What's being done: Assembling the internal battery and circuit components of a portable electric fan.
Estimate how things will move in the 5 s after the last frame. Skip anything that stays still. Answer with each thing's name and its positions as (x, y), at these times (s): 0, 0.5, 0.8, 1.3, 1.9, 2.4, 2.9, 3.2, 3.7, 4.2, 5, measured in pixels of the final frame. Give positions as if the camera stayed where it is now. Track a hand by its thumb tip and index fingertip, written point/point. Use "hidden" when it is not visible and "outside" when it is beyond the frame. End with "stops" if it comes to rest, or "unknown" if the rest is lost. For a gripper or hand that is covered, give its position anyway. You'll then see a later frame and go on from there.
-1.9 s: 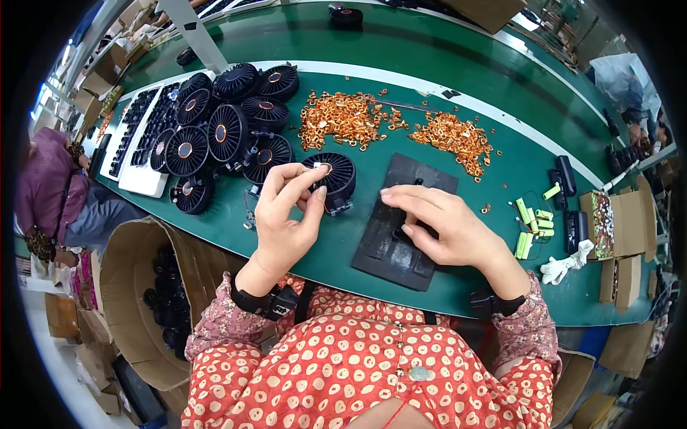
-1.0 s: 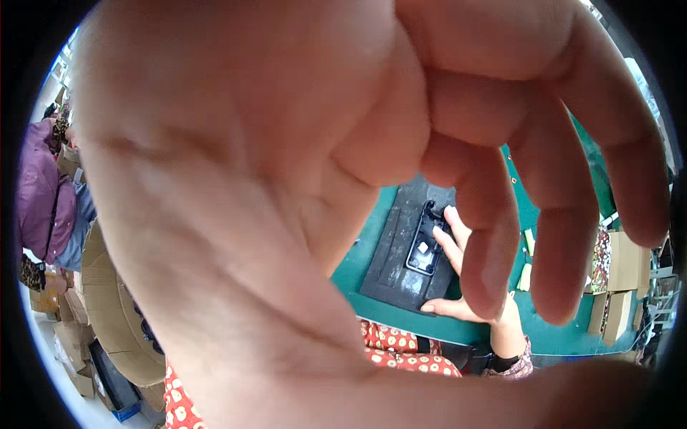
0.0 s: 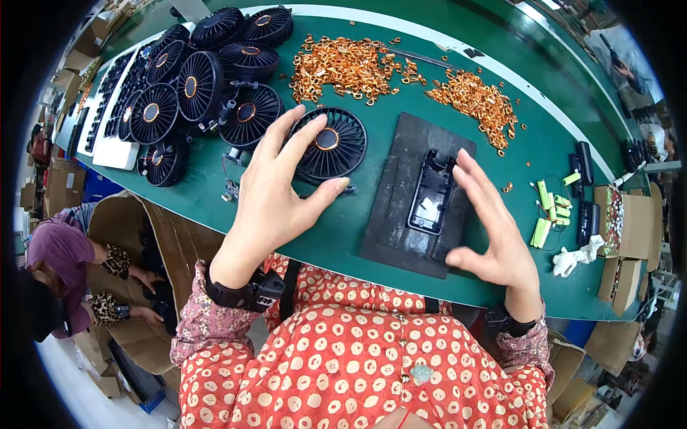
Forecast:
dark blue round fan head: (327, 144) (426, 149) (487, 136) (460, 125) (452, 131) stops
small wired circuit board: hidden (374, 197) (410, 186) (394, 167) hidden hidden (393, 171) (422, 167) (417, 183) (423, 180) (437, 180)
left hand: (342, 182)/(328, 117) (413, 198)/(419, 97) (463, 197)/(432, 66) (425, 182)/(419, 160) (412, 251)/(436, 183) (412, 253)/(452, 174) (393, 190)/(412, 151) (422, 176)/(433, 161) (422, 194)/(428, 179) (424, 195)/(440, 170) (429, 190)/(445, 167)
right hand: (447, 260)/(462, 172) (459, 215)/(469, 142) (521, 144)/(494, 120) (478, 133)/(474, 106) (465, 138)/(455, 117) (450, 143)/(467, 122) (521, 193)/(518, 178) (574, 238)/(576, 233) (540, 207)/(545, 207) (610, 202)/(601, 193) (452, 195)/(445, 198)

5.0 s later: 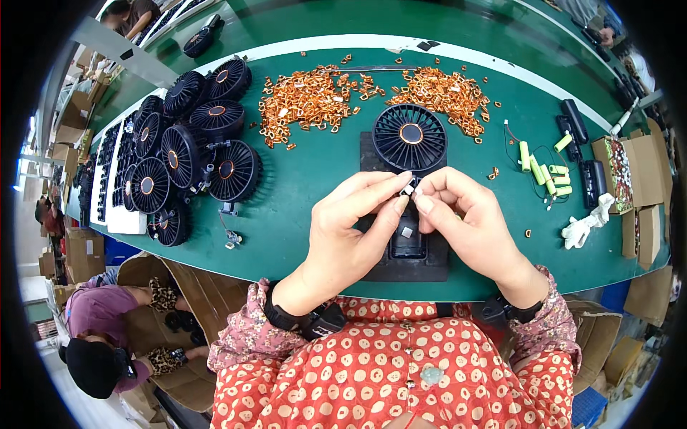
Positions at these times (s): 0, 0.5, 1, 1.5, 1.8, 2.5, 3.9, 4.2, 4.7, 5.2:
light green battery with wires: hidden (449, 245) (448, 243) (452, 240) (465, 232) (456, 245) stops
left hand: (403, 200)/(412, 174) (405, 200)/(419, 175) (404, 203)/(418, 178) (409, 210)/(427, 180) (415, 198)/(429, 170) (407, 208)/(418, 154) (395, 219)/(393, 203) (396, 218)/(394, 200) (396, 215)/(403, 189) (388, 216)/(418, 190)
right hand: (425, 199)/(421, 203) (430, 197)/(415, 221) (427, 195)/(414, 219) (427, 192)/(420, 214) (438, 190)/(437, 206) (443, 196)/(445, 191) (431, 191)/(439, 194) (431, 190)/(436, 193) (431, 194)/(438, 194) (464, 199)/(456, 187)

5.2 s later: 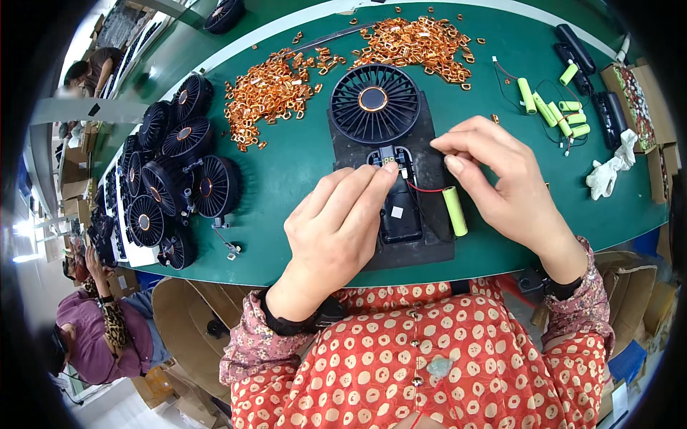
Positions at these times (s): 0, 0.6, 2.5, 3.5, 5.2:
light green battery with wires: (455, 211) (459, 198) (405, 211) (395, 212) (394, 215)
left hand: (374, 198)/(397, 164) (378, 204)/(402, 170) (381, 201)/(381, 188) (384, 205)/(385, 195) (309, 113)/(300, 112)
right hand: (456, 163)/(444, 150) (461, 209)/(465, 175) (416, 237)/(406, 174) (400, 241)/(400, 184) (532, 141)/(533, 139)

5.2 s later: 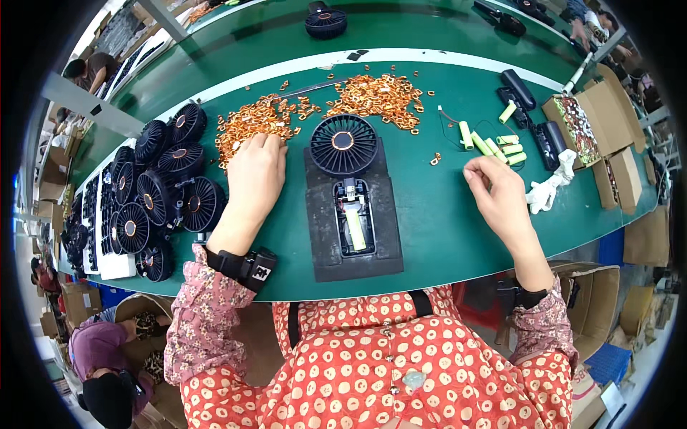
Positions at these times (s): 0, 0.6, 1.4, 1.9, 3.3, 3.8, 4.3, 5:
dark blue handle front cover: hidden hidden hidden hidden hidden hidden (119, 242) (295, 211)
small copper-coloured ring: hidden (309, 207) (343, 201) (345, 201) (348, 198) hidden hidden hidden
small copper-coloured ring: (435, 160) (417, 175) (392, 196) (395, 196) (384, 191) hidden hidden hidden
left hand: (294, 149)/(287, 147) (310, 208)/(311, 203) (343, 201)/(338, 199) (342, 203)/(335, 197) (342, 195)/(338, 186) (160, 224)/(155, 209) (131, 236)/(107, 239) (338, 257)/(229, 164)
right hand: (478, 174)/(479, 172) (454, 156)/(452, 147) (405, 194)/(404, 189) (406, 195)/(409, 189) (391, 187)/(401, 188) (431, 167)/(428, 177) (440, 164)/(443, 174) (324, 246)/(334, 175)

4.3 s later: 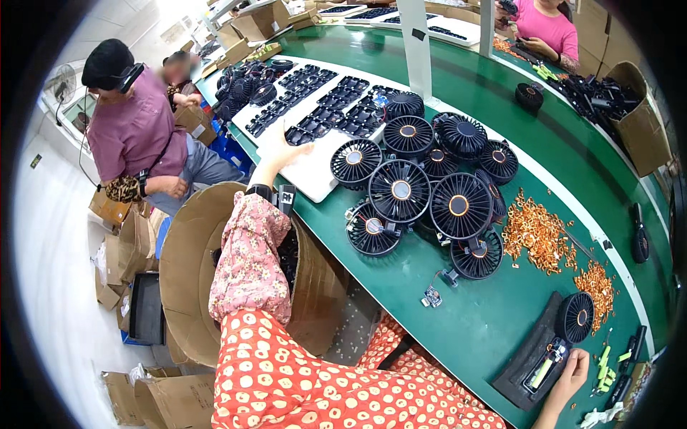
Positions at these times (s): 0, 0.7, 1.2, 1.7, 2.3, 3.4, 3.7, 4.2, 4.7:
dark blue round fan head: (575, 317) (575, 317) (575, 317) (575, 317) (575, 317) (575, 317) (581, 312) (588, 331) (599, 341)
dark blue handle front cover: (297, 136) (568, 355) (570, 394) (573, 369) (572, 371) (555, 362) (552, 362) (557, 379) (559, 378)
left hand: (316, 147)/(286, 119) (541, 384)/(571, 288) (559, 323)/(557, 341) (547, 343)/(546, 343) (545, 379)/(560, 364) (534, 370)/(553, 362) (536, 357)/(549, 317) (548, 358)/(556, 338) (559, 360)/(568, 340)
right hand: (582, 353)/(576, 359) (532, 368)/(590, 348) (555, 412)/(583, 370) (594, 379)/(601, 348) (589, 372)/(593, 352) (558, 346)/(563, 337) (554, 347)/(559, 335) (553, 373)/(573, 351) (547, 376)/(564, 350)

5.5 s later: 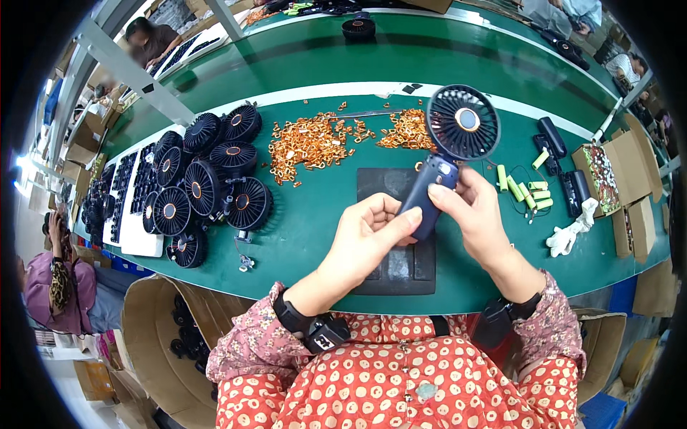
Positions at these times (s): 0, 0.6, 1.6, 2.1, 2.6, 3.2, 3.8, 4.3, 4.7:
dark blue round fan head: (463, 122) (387, 49) (371, 44) stops
dark blue handle front cover: (426, 198) (336, 55) (349, 32) stops
dark blue round fan head: (201, 188) (201, 188) (201, 188) (205, 183) (175, 166) (284, 168) (401, 110) (395, 140) (418, 126)
dark blue round fan head: (233, 157) (233, 157) (233, 157) (233, 157) (233, 157) (266, 214) (310, 206) stops
dark blue handle back shell: hidden hidden (575, 192) (575, 192) (571, 174) (408, 195) (408, 221) stops
left hand: (421, 211)/(418, 213) (322, 52)/(321, 63) (221, 127)/(207, 122) (208, 198)/(201, 152) (178, 159)/(175, 146) (286, 152)/(297, 126) (360, 137)/(343, 85) (361, 202)/(366, 185) (332, 203)/(348, 164)
right hand: (437, 190)/(436, 171) (464, 101)/(448, 110) (505, 192)/(493, 189) (559, 218)/(559, 211) (572, 188)/(578, 191) (399, 223)/(413, 219) (421, 114)/(406, 116) (416, 141)/(403, 139) (447, 124)/(419, 125)

